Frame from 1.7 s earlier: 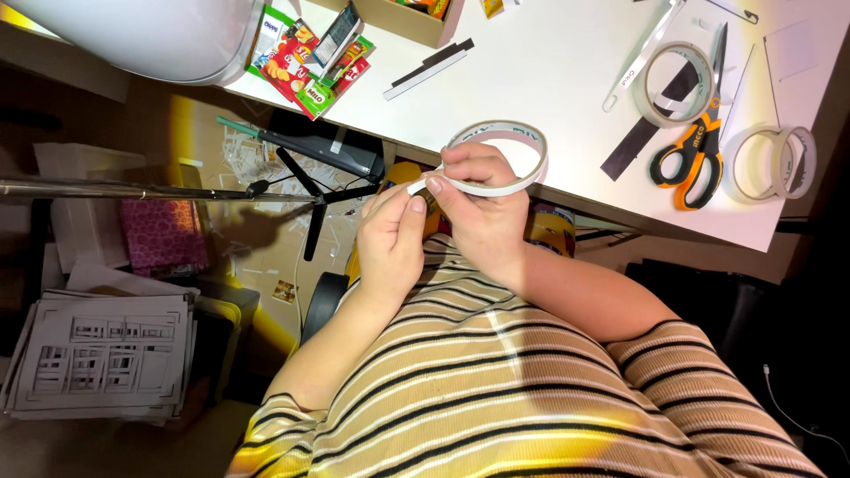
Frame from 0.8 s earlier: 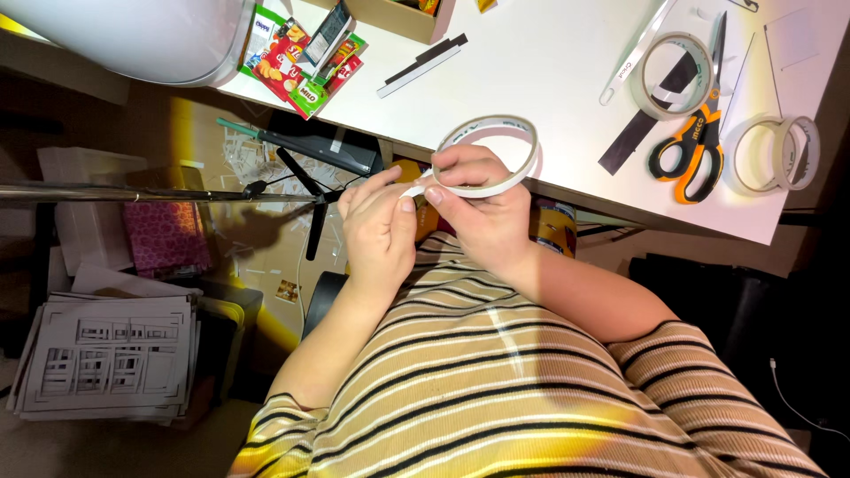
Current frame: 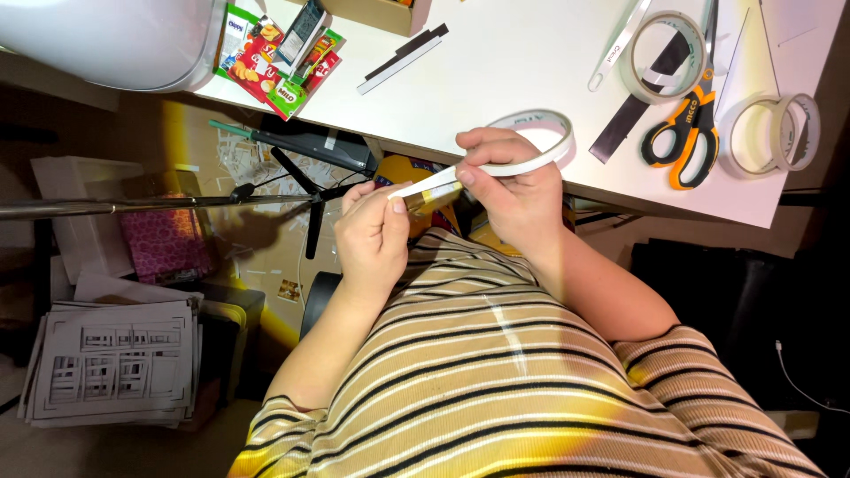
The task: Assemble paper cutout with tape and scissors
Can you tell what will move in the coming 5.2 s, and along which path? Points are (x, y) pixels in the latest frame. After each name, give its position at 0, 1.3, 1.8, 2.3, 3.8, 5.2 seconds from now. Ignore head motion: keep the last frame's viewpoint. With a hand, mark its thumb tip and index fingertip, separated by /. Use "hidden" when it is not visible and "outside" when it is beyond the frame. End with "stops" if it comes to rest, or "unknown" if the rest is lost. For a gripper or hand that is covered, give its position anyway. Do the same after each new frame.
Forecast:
narrow white tape roll: (522, 141) (524, 132) (523, 136) (499, 144) (498, 152) (480, 104)
yellow and white paper cutout: (433, 197) (438, 194) (454, 201) (440, 206) (414, 187) (424, 187)
left hand: (397, 200)/(416, 195) (401, 197)/(413, 197) (434, 201)/(424, 174) (425, 213)/(422, 218) (413, 188)/(415, 183) (405, 182)/(401, 169)
right hand: (461, 166)/(474, 161) (466, 165)/(486, 162) (461, 180)/(482, 177) (447, 185)/(464, 181) (441, 173)/(431, 167) (484, 139)/(484, 127)

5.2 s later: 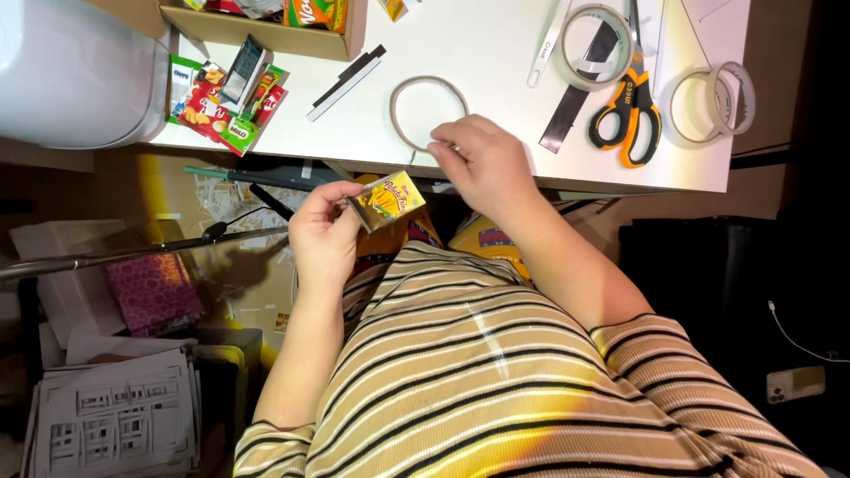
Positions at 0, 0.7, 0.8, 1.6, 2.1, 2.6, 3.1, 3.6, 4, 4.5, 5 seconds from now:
narrow white tape roll: (429, 114) (398, 121) stops
yellow and white paper cutout: (388, 200) (358, 169) (355, 168) (328, 160) (315, 158) (301, 155) (303, 159) (302, 161) (301, 163) (304, 165) (295, 166)
orange and black scissors: (632, 88) (635, 74) (636, 76) (425, 185) (424, 227) (419, 241) (417, 240) (414, 240) (413, 240) (414, 240) (427, 234)
left hand: (369, 199)/(362, 187) (354, 180)/(349, 168) (349, 182)/(346, 171) (336, 182)/(328, 171) (337, 171)/(323, 167) (322, 170)/(321, 163) (326, 175)/(323, 167) (325, 175)/(320, 167) (325, 176)/(318, 170) (327, 178)/(317, 167) (319, 181)/(312, 161)
right hand: (436, 146)/(434, 135) (629, 112)/(634, 87) (626, 115)/(637, 90) (470, 234)/(491, 133) (439, 284)/(419, 200) (442, 281)/(407, 225) (433, 280)/(403, 223) (429, 281)/(400, 222) (427, 279)/(399, 223) (428, 281)/(400, 224) (465, 261)/(408, 230)

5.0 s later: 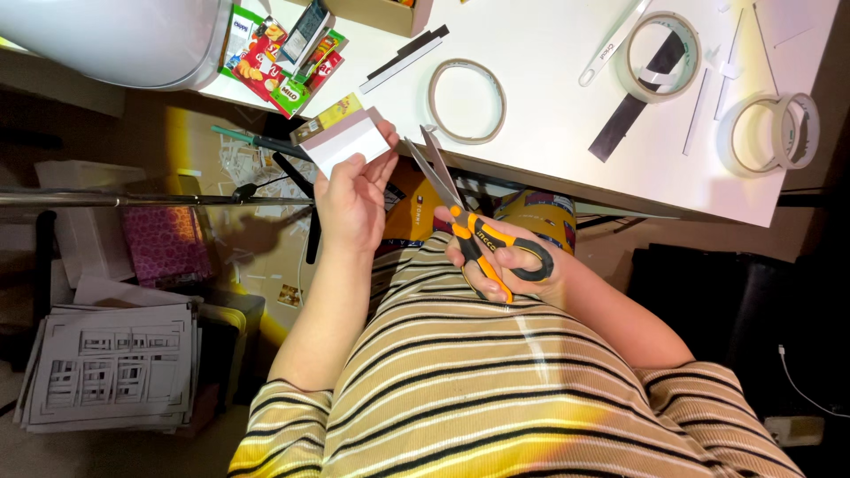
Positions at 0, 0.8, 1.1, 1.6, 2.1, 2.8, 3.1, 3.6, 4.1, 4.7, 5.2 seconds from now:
yellow and white paper cutout: (341, 135) (390, 124) (391, 135) (395, 165) (403, 166) (414, 167) (416, 179) (433, 220) (432, 214) (414, 190) (420, 195)
orange and black scissors: (470, 223) (510, 225) (540, 146) (507, 109) (510, 86) stops
wider white tape roll: (656, 56) (656, 56) (656, 56) (656, 56) (656, 56) (670, 24) (644, 40) (564, 120) (516, 148) (512, 155) (530, 133)
left hand: (363, 154)/(358, 133) (404, 138)/(446, 121) (402, 157)/(409, 133) (412, 185)/(373, 146) (415, 180)/(377, 140) (411, 185)/(389, 150) (415, 182)/(395, 158) (426, 194)/(438, 194) (422, 186)/(432, 182) (407, 182)/(418, 182) (413, 183)/(425, 180)
right hand: (500, 256)/(443, 217) (533, 277)/(478, 211) (530, 213)/(540, 126) (533, 160)/(501, 110) (550, 137)/(515, 81) (648, 69)/(651, 65) (666, 62)/(667, 67) (542, 169)/(540, 155) (471, 194)/(482, 174) (482, 189)/(480, 168) (483, 178)/(488, 154)

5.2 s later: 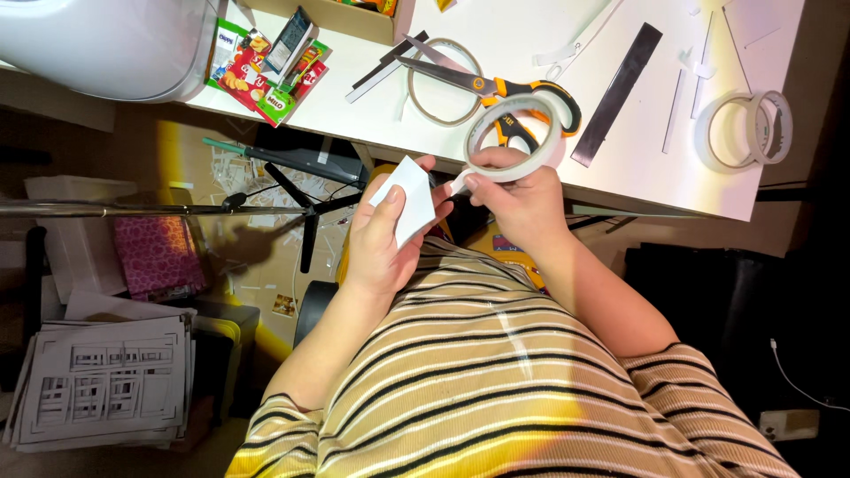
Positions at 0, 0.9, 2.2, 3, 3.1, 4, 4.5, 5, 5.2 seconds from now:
yellow and white paper cutout: (406, 200) (437, 210) (436, 220) (432, 213) (432, 213) (434, 213) (427, 206) (428, 215) (431, 226)
wider white tape roll: (513, 137) (501, 151) (500, 150) (509, 160) (511, 159) (515, 144) (514, 155) (507, 150) (498, 155)
left hand: (398, 189)/(410, 186) (422, 200)/(421, 184) (429, 213)/(425, 190) (414, 204)/(407, 212) (415, 205)/(407, 210) (419, 204)/(409, 208) (438, 207)/(402, 183) (412, 213)/(395, 164) (438, 208)/(430, 181)
right hand: (469, 182)/(473, 159) (454, 202)/(471, 188) (451, 196)/(467, 186) (465, 196)/(474, 176) (461, 199)/(470, 179) (448, 185)/(466, 180) (442, 186)/(457, 186) (443, 190)/(457, 187) (444, 196)/(456, 193)

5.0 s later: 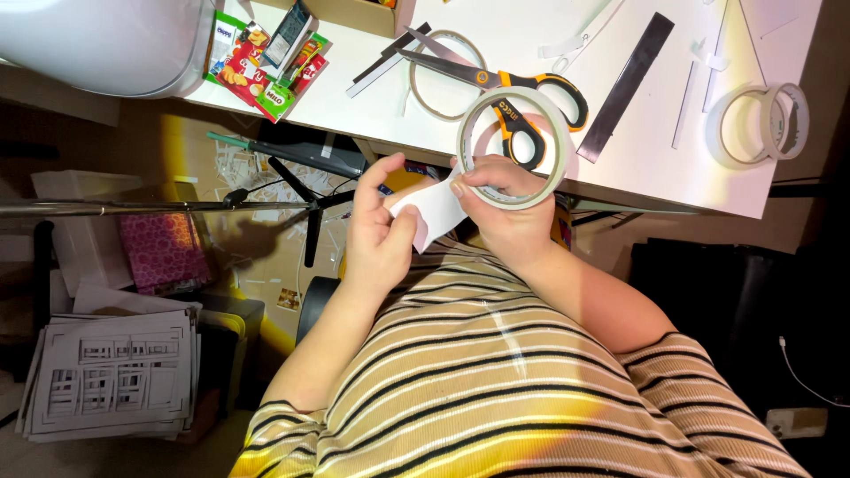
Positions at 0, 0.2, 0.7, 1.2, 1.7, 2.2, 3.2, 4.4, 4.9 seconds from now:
yellow and white paper cutout: (430, 212) (434, 223) (436, 231) (435, 211) (444, 229) (456, 197) (420, 163) (422, 171) (426, 165)
wider white tape roll: (511, 147) (502, 152) (497, 198) (536, 226) (532, 146) (579, 132) (528, 181) (512, 194) (520, 162)
left hand: (414, 210)/(397, 160) (441, 206)/(433, 178) (436, 205)/(445, 205) (417, 190)/(426, 190) (431, 206)/(413, 152) (436, 221)/(421, 171) (407, 194)/(414, 183) (418, 193)/(416, 177) (427, 188)/(421, 171)
right hand: (446, 187)/(460, 184) (447, 193)/(459, 190) (446, 214)/(454, 219) (476, 219)/(494, 215) (450, 190)/(479, 150) (488, 159)/(525, 127) (447, 207)/(468, 199) (438, 205)/(448, 197) (455, 185)/(467, 184)

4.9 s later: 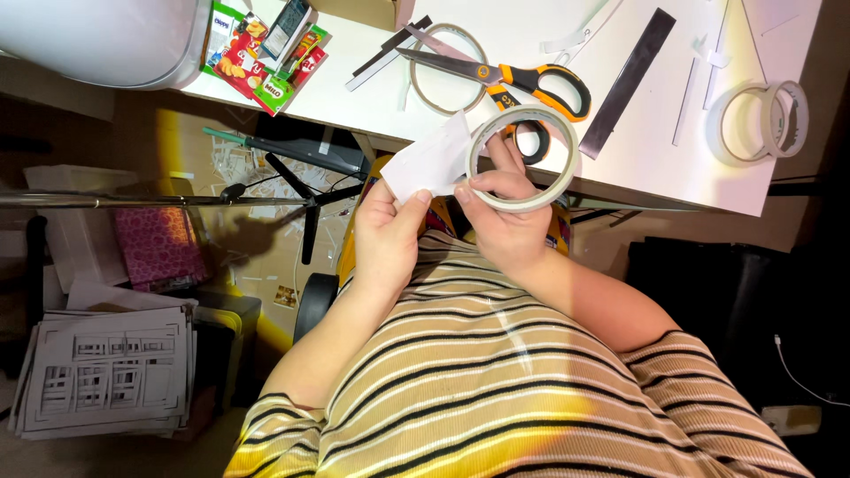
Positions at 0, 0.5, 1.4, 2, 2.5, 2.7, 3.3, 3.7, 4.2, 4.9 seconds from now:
yellow and white paper cutout: (426, 161) (424, 161) (417, 164) (423, 169) (407, 177) (405, 175) (431, 171) (441, 170) (426, 192) (426, 187)
wider white tape roll: (522, 158) (529, 163) (535, 157) (521, 156) (504, 168) (521, 168) (510, 236) (502, 264) (558, 188) (526, 268)
left hand: (427, 184)/(422, 167) (429, 190)/(423, 160) (413, 193)/(410, 171) (430, 193)/(426, 189) (435, 186)/(429, 180) (433, 181)/(421, 176) (442, 188)/(444, 188) (451, 190)/(453, 188) (458, 216)/(448, 191) (460, 210)/(446, 184)
right hand: (456, 181)/(468, 180) (458, 178)/(474, 173) (459, 179)/(485, 149) (466, 181)/(481, 165) (455, 195)/(468, 175) (451, 196)/(468, 186) (461, 218)/(463, 229) (470, 233)/(473, 245) (484, 215)/(497, 214) (469, 248)/(480, 251)

